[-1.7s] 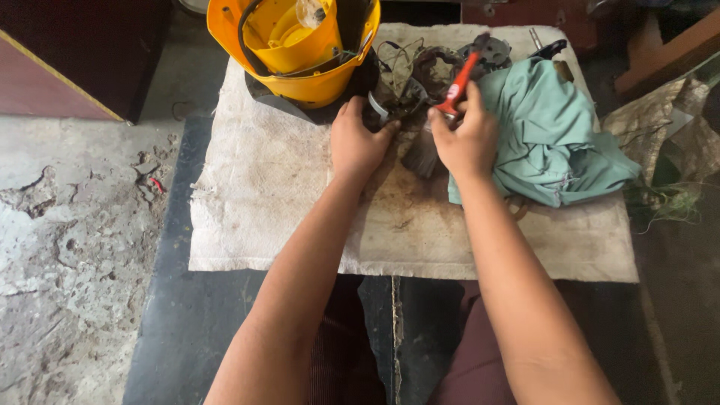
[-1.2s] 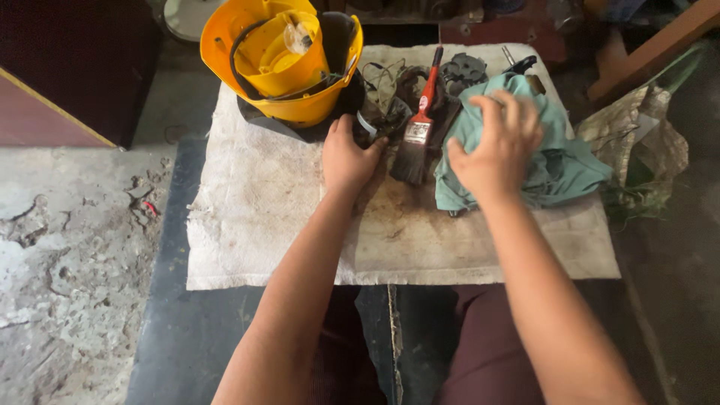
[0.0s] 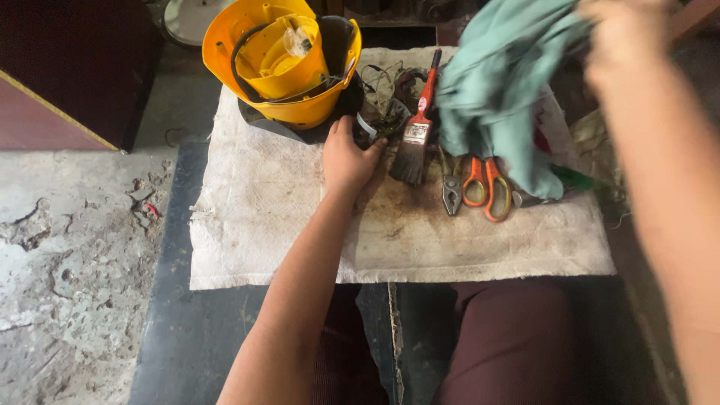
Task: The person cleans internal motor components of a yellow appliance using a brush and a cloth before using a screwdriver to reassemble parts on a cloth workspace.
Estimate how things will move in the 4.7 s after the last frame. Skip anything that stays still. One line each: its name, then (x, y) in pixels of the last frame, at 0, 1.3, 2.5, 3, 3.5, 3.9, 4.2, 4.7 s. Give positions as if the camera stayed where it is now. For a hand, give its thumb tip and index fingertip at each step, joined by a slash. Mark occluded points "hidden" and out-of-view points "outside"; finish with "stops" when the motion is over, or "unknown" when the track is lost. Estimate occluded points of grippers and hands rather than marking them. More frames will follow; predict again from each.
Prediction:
green-handled screwdriver: (571, 179) (665, 39) (409, 121) (401, 124) (380, 104) (376, 117) (378, 116) (382, 114)
metal motor end bracket: (379, 124) (380, 124) (385, 145) stops
left hand: (383, 142)/(354, 123) (384, 143)/(361, 128) (389, 168)/(368, 140) (389, 167)/(367, 142) (389, 165)/(367, 137) (389, 164)/(365, 136) (390, 164)/(363, 132) (393, 161)/(367, 138)

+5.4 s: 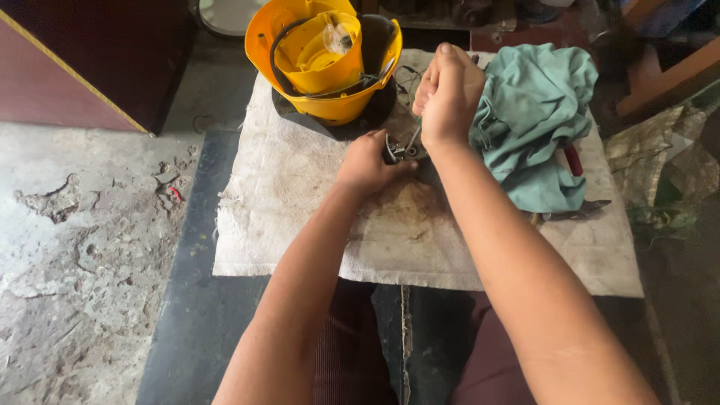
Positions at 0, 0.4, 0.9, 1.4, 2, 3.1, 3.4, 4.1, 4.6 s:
green-handled screwdriver: (417, 132) (415, 128) (413, 137) (435, 128) (425, 134) hidden hidden hidden hidden
right hand: (449, 49)/(443, 86) (432, 52)/(430, 84) (450, 68)/(430, 86) (479, 64)/(464, 89) (452, 71)/(449, 100) (395, 92)/(404, 127) (395, 80)/(397, 115) (418, 77)/(413, 110) (400, 86)/(402, 119)

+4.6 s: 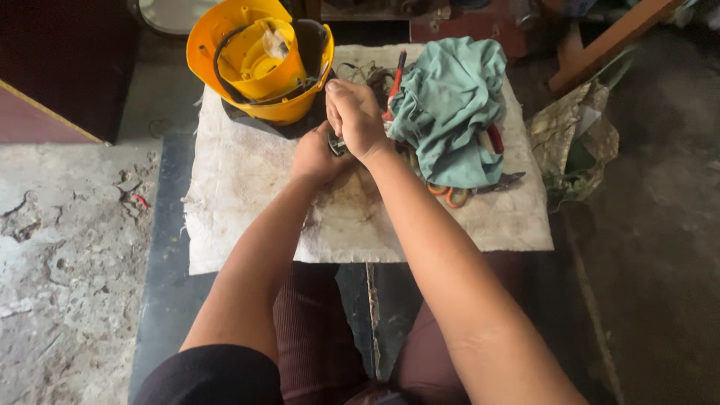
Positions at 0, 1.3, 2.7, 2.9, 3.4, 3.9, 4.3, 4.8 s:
right hand: (335, 87)/(341, 116) (359, 69)/(350, 97) (365, 68)/(355, 96) (368, 65)/(361, 95) (401, 64)/(385, 90) (358, 69)/(349, 98) (357, 72)/(348, 98) (352, 68)/(353, 95)

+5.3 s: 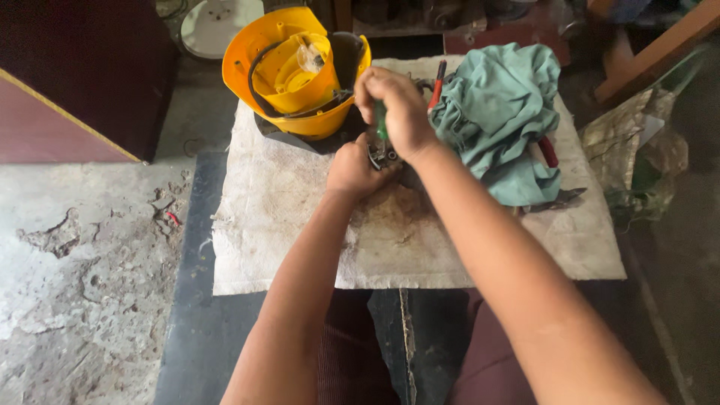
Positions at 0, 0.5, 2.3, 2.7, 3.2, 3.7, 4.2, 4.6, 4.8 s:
teal cloth rag: (499, 120) (499, 120) hidden (648, 101) (572, 139) stops
green-handled screwdriver: (381, 127) (397, 139) hidden hidden (512, 100) (416, 128) (412, 138) (407, 142) (405, 138)
right hand: (377, 79)/(371, 99) (408, 78)/(413, 107) unknown

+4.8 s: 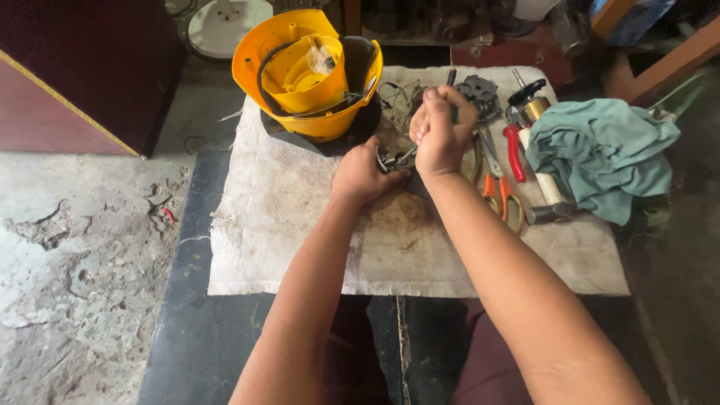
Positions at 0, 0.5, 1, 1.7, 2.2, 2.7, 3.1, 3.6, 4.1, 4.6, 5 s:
green-handled screwdriver: (415, 145) (434, 100) (429, 102) (423, 104) (453, 109) (479, 113) (429, 130) (429, 127) (452, 104) (414, 151) (435, 97)
metal motor end bracket: (395, 160) (386, 163) (391, 163) (384, 163) (397, 162) (394, 149) (405, 157) (407, 164) (409, 157) (413, 169) (416, 179)
left hand: (408, 175)/(379, 153) (402, 176)/(375, 154) (407, 174)/(376, 156) (402, 171)/(380, 148) (408, 174)/(381, 153) (399, 165)/(374, 131) (399, 150)/(387, 136) (397, 154)/(386, 160) (395, 151)/(379, 131) (410, 107)/(414, 117) (429, 113)/(430, 111)
right hand: (432, 93)/(437, 121) (427, 68)/(412, 96) (403, 70)/(404, 102) (406, 74)/(401, 99) (381, 104)/(399, 118) (528, 86)/(519, 99) (456, 106)/(467, 105) (423, 118)/(429, 109) (452, 95)/(470, 93) (425, 151)/(415, 134) (455, 90)/(440, 82)

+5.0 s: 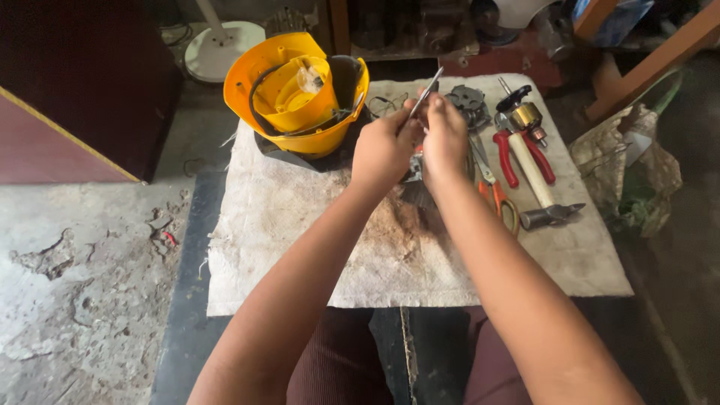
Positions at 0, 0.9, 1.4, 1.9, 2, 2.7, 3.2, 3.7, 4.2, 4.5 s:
green-handled screwdriver: (416, 107) (435, 125) (414, 130) (413, 154) (416, 154) (488, 111) (459, 124) (428, 124) (423, 129) (419, 128)
metal motor end bracket: (412, 169) (412, 169) (412, 169) (412, 169) (412, 169) (412, 169) (394, 161) (379, 164) (374, 168) (374, 169)
left hand: (411, 123)/(413, 121) (454, 134)/(445, 119) (419, 136)/(424, 121) (420, 171)/(409, 141) (419, 168)/(413, 132) (393, 204)/(385, 150) (380, 180)/(371, 153) (385, 188)/(368, 159) stops
right hand: (435, 100)/(420, 92) (482, 71)/(475, 65) (439, 133)/(435, 127) (426, 165)/(430, 146) (433, 158)/(434, 135) (466, 109)/(456, 121) (444, 106)/(440, 98) (423, 112)/(406, 114) (421, 116)/(403, 117) (413, 116)/(396, 119)

